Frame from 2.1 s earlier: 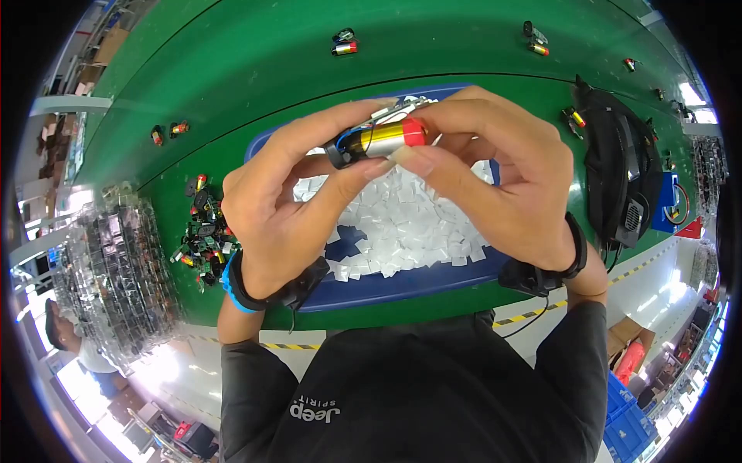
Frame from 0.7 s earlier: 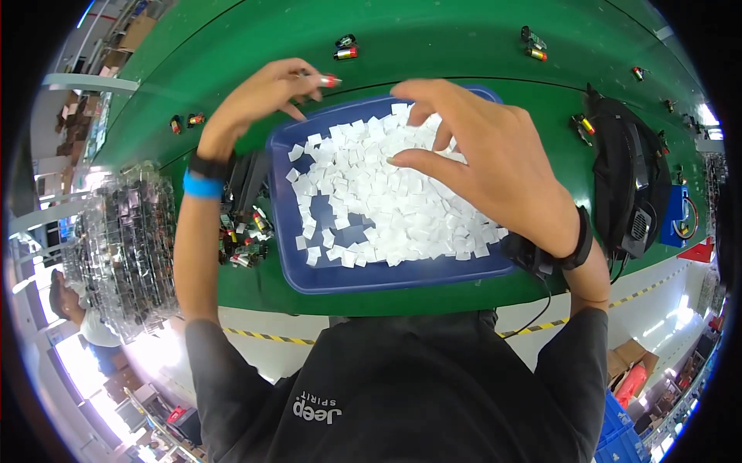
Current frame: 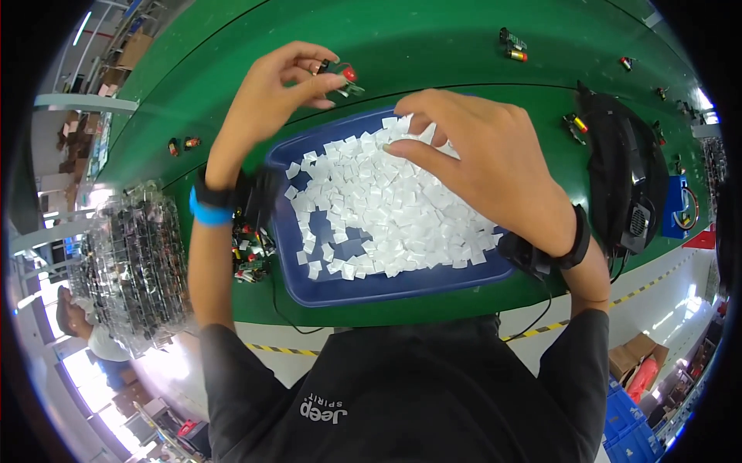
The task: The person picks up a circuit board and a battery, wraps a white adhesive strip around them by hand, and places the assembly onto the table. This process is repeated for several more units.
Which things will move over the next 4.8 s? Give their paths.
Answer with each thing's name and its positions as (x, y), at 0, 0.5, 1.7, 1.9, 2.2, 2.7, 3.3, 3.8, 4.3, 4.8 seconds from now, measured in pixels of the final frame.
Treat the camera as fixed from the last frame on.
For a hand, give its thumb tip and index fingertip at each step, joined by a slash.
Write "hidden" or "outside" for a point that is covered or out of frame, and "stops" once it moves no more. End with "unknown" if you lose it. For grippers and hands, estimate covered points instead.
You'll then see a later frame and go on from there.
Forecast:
battery and circuit board assembly: (253, 118) (217, 135) stops
battery and circuit board assembly: (339, 76) (338, 135) (357, 159) (355, 146) (357, 147) (337, 158) (342, 146) (348, 142) (343, 137) (353, 139)
left hand: (338, 82)/(332, 58) (351, 168)/(353, 150) (369, 167)/(359, 151) (373, 165)/(364, 145) (367, 167)/(374, 154) (369, 159)/(381, 129) (381, 173)/(386, 133) (365, 166)/(367, 113) (372, 166)/(348, 111) (361, 167)/(354, 115)
right hand: (406, 143)/(415, 117) (395, 171)/(397, 152) (408, 160)/(405, 122) (402, 166)/(397, 121) (422, 158)/(401, 125) (419, 176)/(387, 154) (413, 165)/(390, 131) (397, 181)/(398, 143) (404, 142)/(406, 93) (405, 142)/(410, 114)

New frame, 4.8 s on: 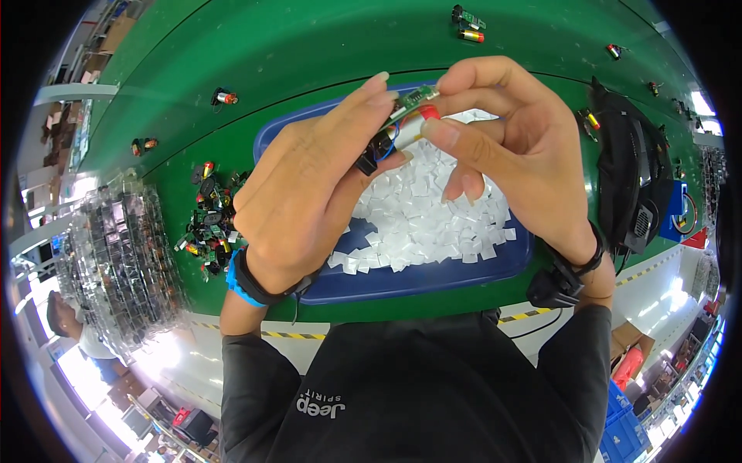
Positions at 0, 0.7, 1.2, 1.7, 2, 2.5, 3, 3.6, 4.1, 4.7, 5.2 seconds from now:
battery and circuit board assembly: (398, 127) (396, 142) (330, 87) (202, 148) stops
battery and circuit board assembly: hidden hidden hidden (238, 181) (216, 162) (337, 211) (336, 226) (352, 222) (335, 229) (323, 237) (314, 223)
left hand: (378, 155)/(379, 94) (385, 152)/(387, 109) (341, 86)/(339, 85) (242, 188)/(231, 166) (233, 171)/(220, 148) (353, 224)/(361, 210) (339, 239)/(359, 217) (364, 251)/(366, 213) (363, 252)/(364, 208) (354, 242)/(367, 205) (346, 243)/(348, 197)
right hand: (440, 131)/(444, 97) (428, 143)/(422, 94) (430, 154)/(411, 96) (432, 158)/(415, 127) (417, 192)/(407, 160) (394, 230)/(387, 216) (403, 239)/(384, 239) (417, 225)/(415, 207) (398, 230)/(387, 194) (395, 250)/(371, 241) (383, 234)/(373, 210)

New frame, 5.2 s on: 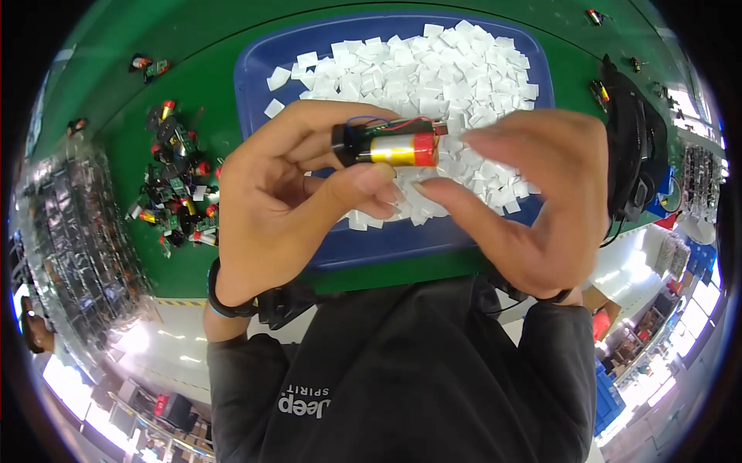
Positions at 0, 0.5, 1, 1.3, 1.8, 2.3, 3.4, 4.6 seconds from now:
battery and circuit board assembly: (388, 144) (425, 183) (463, 162) (318, 24) (180, 48) stops
battery and circuit board assembly: (228, 181) (228, 181) (228, 181) (228, 181) (228, 181) (234, 175) (444, 201) (463, 189)
left hand: (395, 186)/(387, 125) (398, 204)/(400, 145) (396, 175)/(412, 127) (316, 46)/(304, 21) (182, 151)/(172, 126) (225, 205)/(222, 184) (416, 231)/(433, 197) (426, 248)/(448, 244)
right hand: (444, 175)/(462, 136) (426, 213)/(444, 175) (463, 170)/(442, 154) (447, 185)/(436, 144) (449, 198)/(447, 168) (427, 216)/(418, 180) (477, 244)/(482, 241) (493, 233)/(510, 216)

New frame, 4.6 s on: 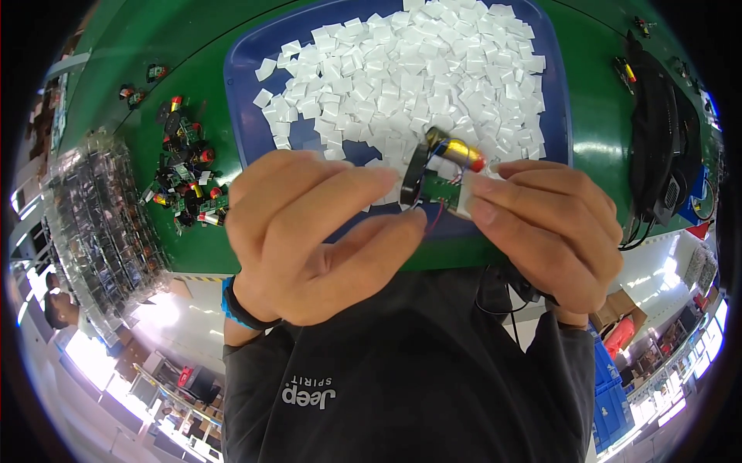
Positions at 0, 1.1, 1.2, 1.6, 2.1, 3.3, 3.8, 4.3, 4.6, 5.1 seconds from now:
battery and circuit board assembly: (441, 171) (402, 172) (401, 168) (384, 157) (398, 169) (420, 220) (429, 191) (402, 227) (415, 204) (403, 177)
left hand: (401, 235)/(412, 233) (401, 214)/(391, 171) (400, 215)/(385, 168) (396, 214)/(366, 167) (401, 216)/(375, 171) (386, 226)/(401, 214) (391, 190)/(394, 177) (373, 176)/(414, 185) (393, 228)/(416, 182) (389, 211)/(388, 152)
right hand: (469, 223)/(482, 204) (451, 209)/(451, 197) (449, 198)/(452, 189) (453, 188)/(467, 167) (451, 188)/(459, 158) (453, 210)/(469, 200) (437, 219)/(450, 173) (432, 243)/(441, 236) (448, 231)/(459, 225) (437, 201)/(466, 166)

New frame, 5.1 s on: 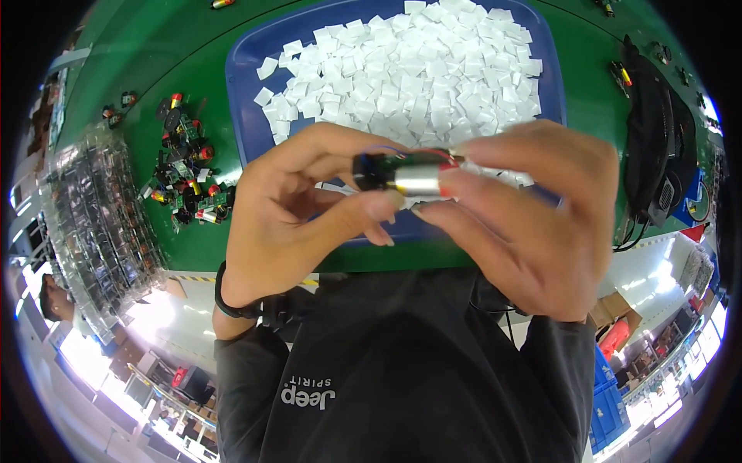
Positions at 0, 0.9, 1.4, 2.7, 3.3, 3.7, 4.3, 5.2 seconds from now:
battery and circuit board assembly: (403, 174) (422, 181) outside outside stops
battery and circuit board assembly: (223, 3) (223, 3) (223, 3) (430, 130) (455, 156) (448, 151) (434, 162) (428, 181)
left hand: (389, 208)/(389, 150) (416, 211)/(418, 146) outside (357, 160)/(390, 152) (347, 165)/(353, 143) (360, 169)/(365, 153) (409, 211)/(412, 162) (401, 198)/(435, 163)
right hand: (437, 198)/(466, 163) (453, 187)/(434, 162) (456, 210)/(443, 147) (433, 190)/(439, 152) (422, 181)/(437, 158) (422, 181)/(440, 162) (459, 178)/(450, 122) (450, 213)/(458, 205)

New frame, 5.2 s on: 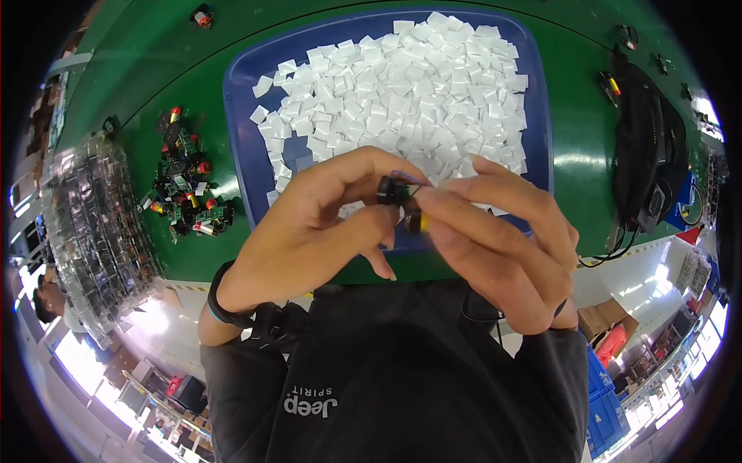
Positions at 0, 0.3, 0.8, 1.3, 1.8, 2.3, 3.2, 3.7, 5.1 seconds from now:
battery and circuit board assembly: (403, 203) (409, 195) (375, 178) (399, 206) (410, 201) (405, 201) (401, 200) (405, 167) (207, 32)
left hand: (386, 215)/(419, 181) (384, 217)/(407, 175) (383, 201)/(379, 139) (398, 225)/(397, 168) (405, 223)/(408, 166) (395, 218)/(392, 160) (391, 209)/(405, 182) (387, 171)/(405, 164) (160, 65)/(155, 56)
right hand: (433, 228)/(438, 221) (443, 213)/(449, 204) (422, 236)/(446, 191) (414, 225)/(425, 200) (428, 205)/(433, 173) (430, 206)/(446, 173) (422, 227)/(432, 175) (454, 191)/(482, 156) (449, 198)/(447, 172)

